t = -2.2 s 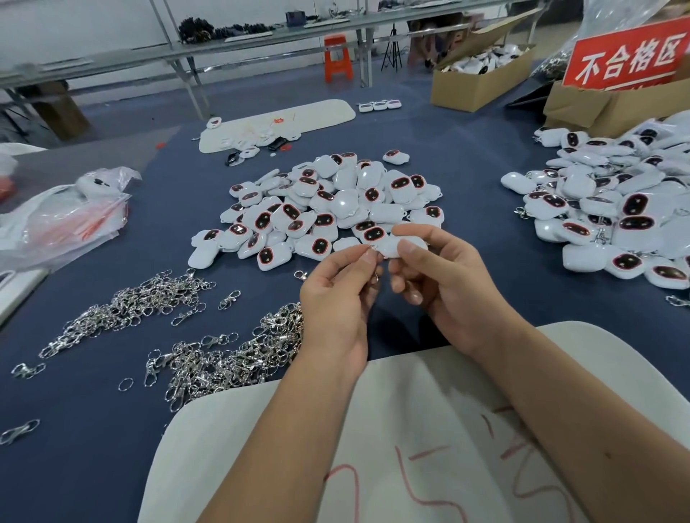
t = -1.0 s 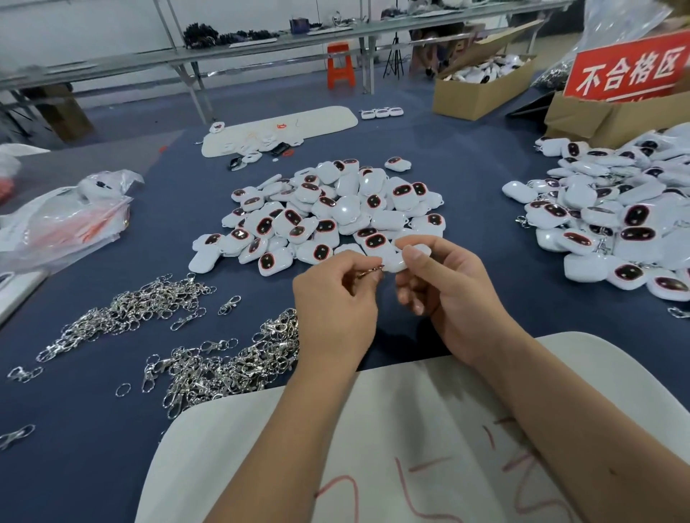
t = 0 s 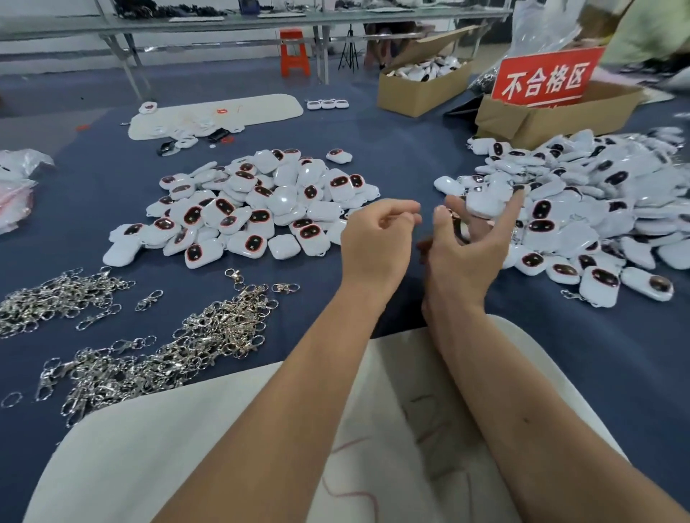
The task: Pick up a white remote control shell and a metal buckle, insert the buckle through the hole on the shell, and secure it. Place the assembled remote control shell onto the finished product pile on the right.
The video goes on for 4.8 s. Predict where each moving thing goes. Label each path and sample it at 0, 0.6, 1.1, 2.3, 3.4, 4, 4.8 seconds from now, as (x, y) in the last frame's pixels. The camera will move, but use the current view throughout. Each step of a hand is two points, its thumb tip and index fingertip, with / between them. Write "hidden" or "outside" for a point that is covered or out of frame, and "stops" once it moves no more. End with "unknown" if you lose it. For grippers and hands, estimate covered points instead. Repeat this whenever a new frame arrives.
white remote control shell: (313, 238) (313, 238) hidden (365, 258) (367, 261) (362, 258) (363, 265)
metal buckle with ring: (285, 288) (288, 289) (307, 275) (325, 263) (328, 265) (322, 261) (321, 266)
left hand: (402, 219)/(420, 209) (271, 290)/(286, 269) (298, 275)/(293, 279) (314, 267)/(321, 267) (313, 260)/(322, 264) (312, 257)/(320, 258) (307, 262)/(317, 271)
right hand: (438, 214)/(514, 198) (317, 282)/(302, 244) (326, 274)/(307, 253) (332, 255)/(327, 265) (334, 255)/(332, 265) (329, 251)/(317, 259) (333, 250)/(325, 259)

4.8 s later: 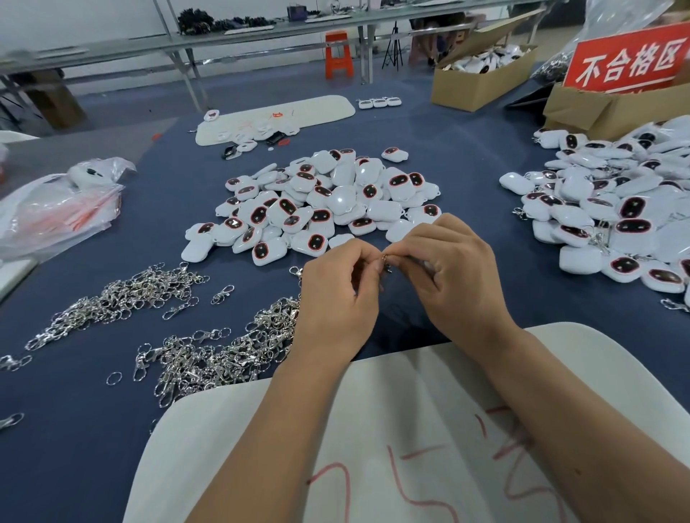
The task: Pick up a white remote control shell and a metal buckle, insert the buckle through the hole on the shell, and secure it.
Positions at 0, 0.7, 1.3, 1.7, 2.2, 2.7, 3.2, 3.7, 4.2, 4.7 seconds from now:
white remote control shell: (428, 265) (426, 245) (425, 246) (425, 249) (424, 252) (417, 255) (413, 251) (406, 251) (407, 234) (404, 240)
metal buckle with ring: (387, 265) (392, 268) (400, 277) (401, 282) (403, 284) (400, 283) (388, 260) (377, 272) (391, 257) (374, 249)
left hand: (374, 261)/(383, 271) (384, 267)/(388, 273) (389, 276)/(397, 279) (388, 279)/(398, 282) (387, 285)/(400, 285) (390, 283)/(397, 283) (383, 258)/(390, 251) (371, 257)/(376, 262) (388, 251)/(384, 243) (373, 255)/(369, 247)
right hand: (398, 250)/(390, 259) (421, 236)/(409, 232) (414, 239)/(409, 243) (413, 244)/(404, 246) (413, 253)/(405, 253) (408, 254)/(401, 256) (406, 238)/(400, 243) (396, 236)/(397, 246) (417, 222)/(403, 235) (399, 241)/(391, 235)

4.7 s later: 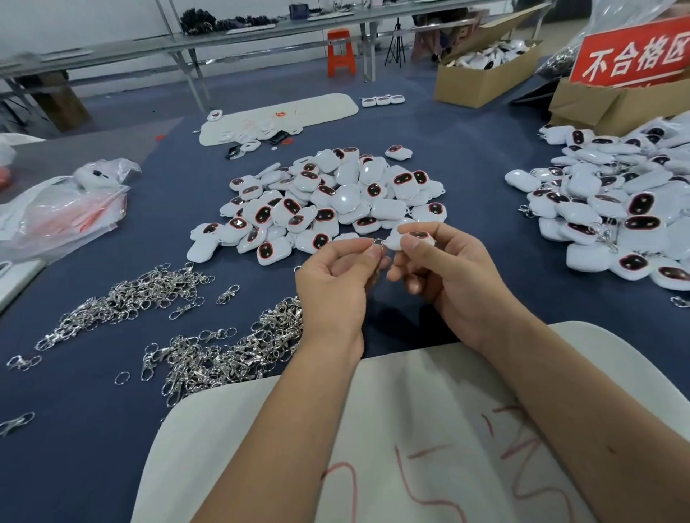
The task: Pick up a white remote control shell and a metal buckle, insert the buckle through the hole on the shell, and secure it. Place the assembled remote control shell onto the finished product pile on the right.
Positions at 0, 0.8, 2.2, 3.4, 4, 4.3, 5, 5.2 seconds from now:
white remote control shell: (410, 239) (415, 234) (415, 233) (518, 221) hidden hidden hidden hidden
metal buckle with ring: (379, 248) (383, 244) (385, 250) (492, 229) hidden hidden hidden hidden
white remote control shell: (404, 230) (404, 230) (404, 230) (404, 230) (404, 258) (384, 268) (430, 268) (432, 263)
left hand: (378, 254)/(374, 247) (381, 255)/(380, 246) (382, 255)/(387, 253) (482, 228)/(491, 221) (402, 261)/(407, 247) (374, 245)/(378, 253) (398, 298)/(390, 301) (381, 258)/(377, 269)
right hand: (404, 241)/(396, 234) (406, 231)/(406, 228) (409, 227)/(405, 232) (516, 208)/(535, 201) (427, 256)/(410, 242) (382, 279)/(372, 248) (389, 262)/(402, 255) (397, 254)/(399, 245)

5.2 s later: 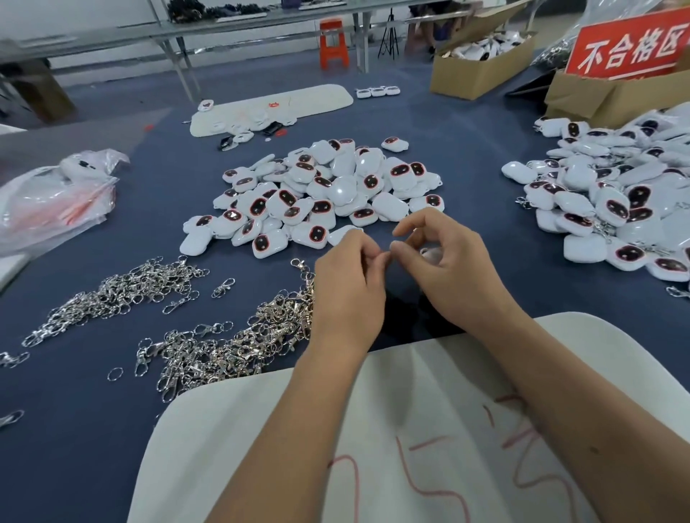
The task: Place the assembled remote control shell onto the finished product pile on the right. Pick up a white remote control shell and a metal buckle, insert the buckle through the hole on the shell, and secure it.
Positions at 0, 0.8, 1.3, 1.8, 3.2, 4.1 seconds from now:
metal buckle with ring: hidden (363, 240) (375, 245) (396, 244) (397, 266) (397, 257)
left hand: (379, 250)/(376, 260) (376, 244)/(367, 233) (380, 245)/(370, 241) (385, 250)/(373, 245) (384, 253)/(392, 258) (392, 247)/(396, 249)
right hand: (395, 245)/(398, 237) (388, 248)/(389, 259) (384, 253)/(395, 249) (401, 239)/(398, 244) (399, 246)/(398, 237) (401, 243)/(399, 244)

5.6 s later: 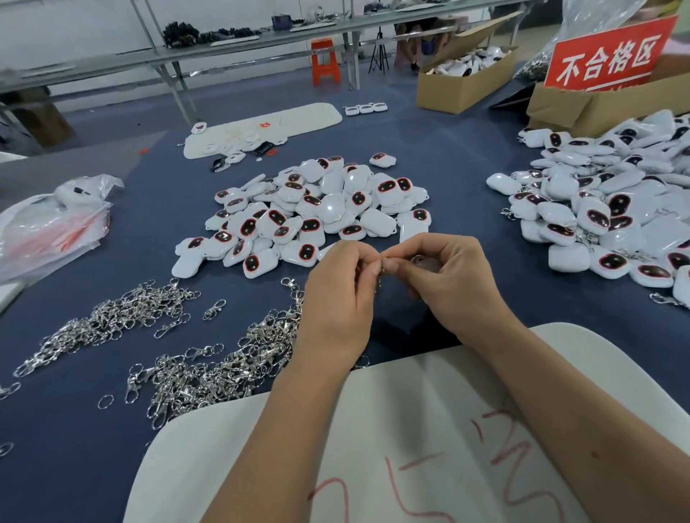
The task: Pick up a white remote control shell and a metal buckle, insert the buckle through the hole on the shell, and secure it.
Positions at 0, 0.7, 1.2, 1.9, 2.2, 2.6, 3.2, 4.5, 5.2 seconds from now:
white remote control shell: (427, 264) (425, 268) (425, 268) (424, 262) (421, 268) (425, 267) (420, 265) (429, 262) (403, 240)
right hand: (384, 262)/(385, 263) (384, 266)/(382, 271) (384, 270)/(381, 270) (388, 261)/(389, 270) (392, 267)/(387, 271) (389, 259)/(384, 271) (392, 260)/(386, 267) (392, 257)/(384, 263) (396, 252)/(394, 248)

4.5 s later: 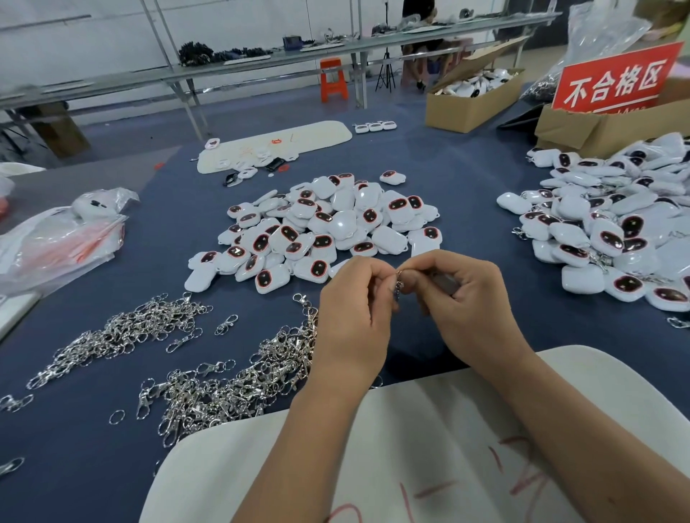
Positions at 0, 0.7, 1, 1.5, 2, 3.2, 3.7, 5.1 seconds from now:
white remote control shell: (443, 283) (415, 259) (424, 272) (420, 276) (421, 274) (412, 277) (425, 271) (433, 286)
metal buckle with ring: (398, 287) (398, 291) (403, 300) (404, 301) (404, 300) (399, 306) (393, 303) (388, 282)
left hand: (386, 276)/(395, 284) (385, 290)/(389, 297) (388, 300)/(394, 303) (390, 298)/(395, 303) (389, 300)/(395, 302) (386, 293)/(391, 306) (384, 285)/(389, 280) (385, 285)/(382, 273)
right hand: (405, 276)/(398, 282) (409, 271)/(407, 267) (431, 260)/(413, 256) (421, 266)/(406, 264) (424, 262)/(410, 261) (412, 269)/(404, 267) (431, 264)/(414, 261) (395, 285)/(390, 285)

